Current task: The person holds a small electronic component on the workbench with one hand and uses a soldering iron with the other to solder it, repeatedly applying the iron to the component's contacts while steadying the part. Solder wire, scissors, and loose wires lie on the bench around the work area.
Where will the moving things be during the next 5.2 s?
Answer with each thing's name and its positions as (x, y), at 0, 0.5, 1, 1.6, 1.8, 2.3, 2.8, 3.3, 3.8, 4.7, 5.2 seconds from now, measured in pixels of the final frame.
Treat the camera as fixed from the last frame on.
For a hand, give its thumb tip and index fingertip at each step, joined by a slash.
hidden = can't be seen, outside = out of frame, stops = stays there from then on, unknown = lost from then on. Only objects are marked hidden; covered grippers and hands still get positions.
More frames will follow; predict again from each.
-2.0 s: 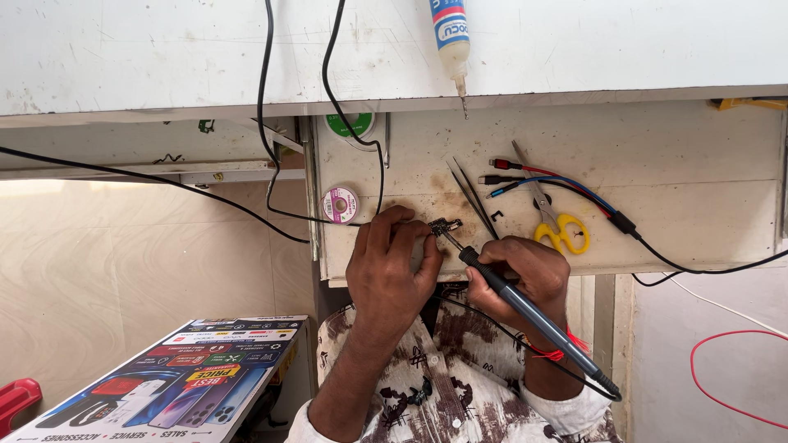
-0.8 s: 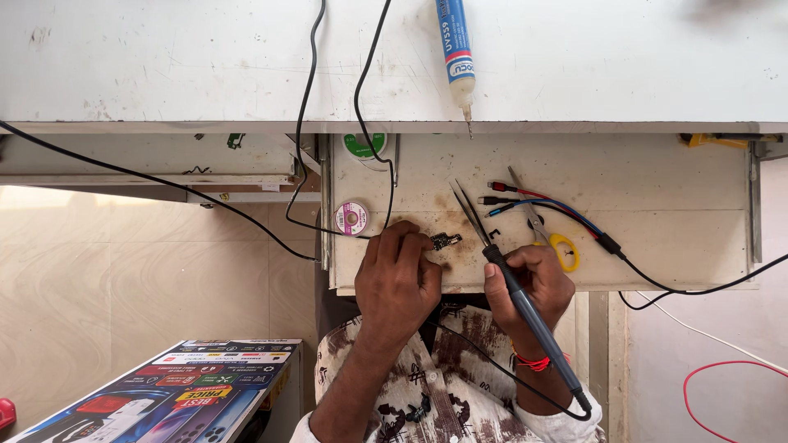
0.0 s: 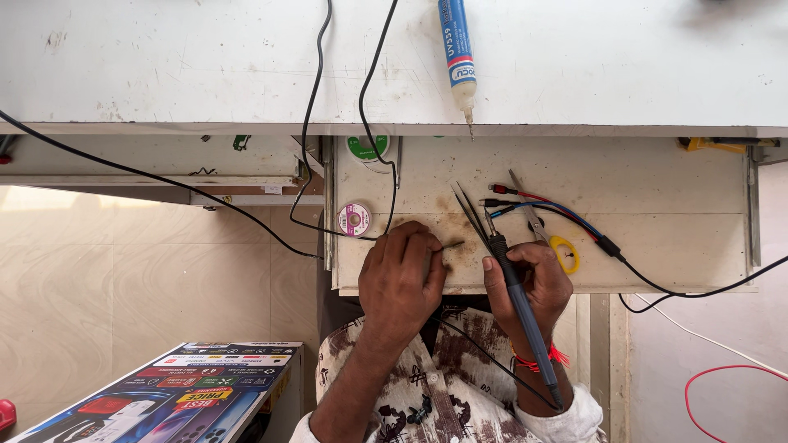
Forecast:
grey-blue soldering iron: (521, 306) (518, 304) (509, 312) (504, 317) (505, 317) (511, 321) stops
small black circuit board: (448, 246) (445, 230) stops
left hand: (436, 255)/(430, 243) (441, 248)/(430, 218) (438, 243)/(429, 223) (432, 238)/(425, 231) stops
right hand: (491, 257)/(513, 255) (483, 260)/(503, 255) (468, 270)/(482, 259) (460, 270)/(472, 260) (462, 272)/(473, 261) (466, 275)/(480, 269) stops

